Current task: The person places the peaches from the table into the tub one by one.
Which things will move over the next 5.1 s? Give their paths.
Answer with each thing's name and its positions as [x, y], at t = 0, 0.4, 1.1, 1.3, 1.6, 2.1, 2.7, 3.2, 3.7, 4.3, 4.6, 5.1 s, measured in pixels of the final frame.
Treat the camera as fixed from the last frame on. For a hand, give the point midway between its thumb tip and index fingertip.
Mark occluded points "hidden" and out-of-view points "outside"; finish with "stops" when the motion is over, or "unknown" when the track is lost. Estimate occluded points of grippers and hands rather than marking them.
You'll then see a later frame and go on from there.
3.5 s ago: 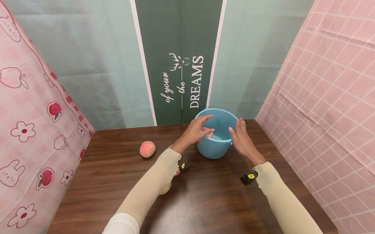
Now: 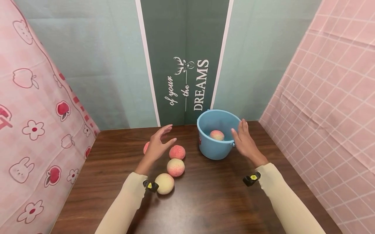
pink and yellow peach: [149, 149] [149, 149] [149, 149] [149, 149] [149, 149] [149, 149] [149, 149] [151, 149] [151, 149] [152, 150] [153, 147] [156, 144]
left hand: [177, 133] [169, 136] [157, 140] [155, 141] [153, 143] [151, 146] [152, 149] [153, 150] [153, 150] [154, 149] [156, 147] [159, 144]

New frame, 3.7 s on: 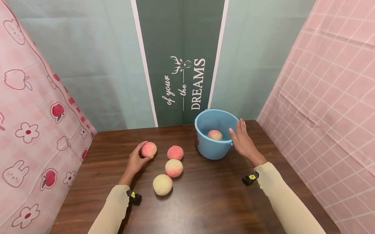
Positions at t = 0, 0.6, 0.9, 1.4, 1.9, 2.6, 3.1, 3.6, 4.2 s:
pink and yellow peach: [149, 150] [151, 151] [152, 148] [154, 144] [160, 139] [168, 135] [177, 133] [184, 130] [191, 126]
left hand: [152, 150] [153, 150] [154, 147] [157, 144] [162, 139] [171, 135] [180, 133] [187, 129] [195, 125]

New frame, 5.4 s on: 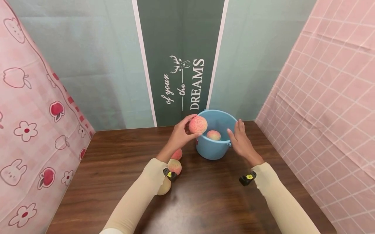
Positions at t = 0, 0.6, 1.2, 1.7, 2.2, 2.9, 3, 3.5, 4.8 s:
pink and yellow peach: [198, 125] [201, 128] [203, 127] [205, 128] [204, 138] stops
left hand: [203, 125] [205, 127] [209, 127] [212, 128] [212, 125] [209, 125] [209, 125] [203, 130] [189, 143]

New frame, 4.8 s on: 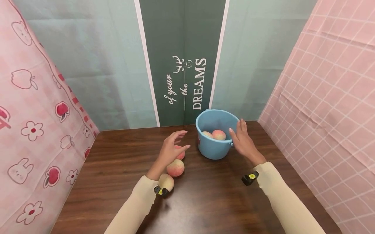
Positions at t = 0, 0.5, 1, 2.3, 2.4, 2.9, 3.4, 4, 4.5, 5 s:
left hand: [192, 140] [190, 143] [188, 152] [169, 171] [169, 173] [167, 178] [167, 182] [168, 185] [166, 186] [165, 187]

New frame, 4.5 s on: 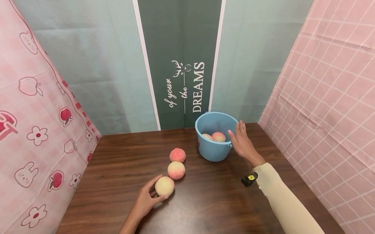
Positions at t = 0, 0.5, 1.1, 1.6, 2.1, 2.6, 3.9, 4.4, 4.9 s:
pale yellow peach: [165, 187] [165, 186] [164, 186] [162, 181] [163, 172] [164, 163] [170, 150] [174, 144] [178, 141]
left hand: [167, 188] [166, 189] [165, 187] [164, 183] [164, 174] [166, 166] [172, 151] [175, 145] [180, 142]

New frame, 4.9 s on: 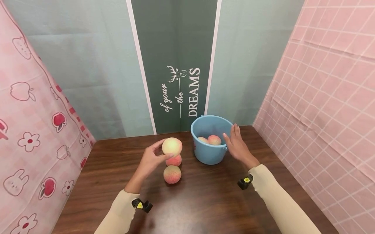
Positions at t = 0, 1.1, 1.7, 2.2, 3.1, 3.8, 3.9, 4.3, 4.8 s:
pale yellow peach: [172, 147] [181, 140] [187, 139] [191, 137] [193, 132] [196, 130] [197, 130] [199, 129] [201, 128]
left hand: [174, 148] [183, 141] [189, 139] [194, 138] [196, 132] [200, 130] [200, 129] [203, 129] [205, 127]

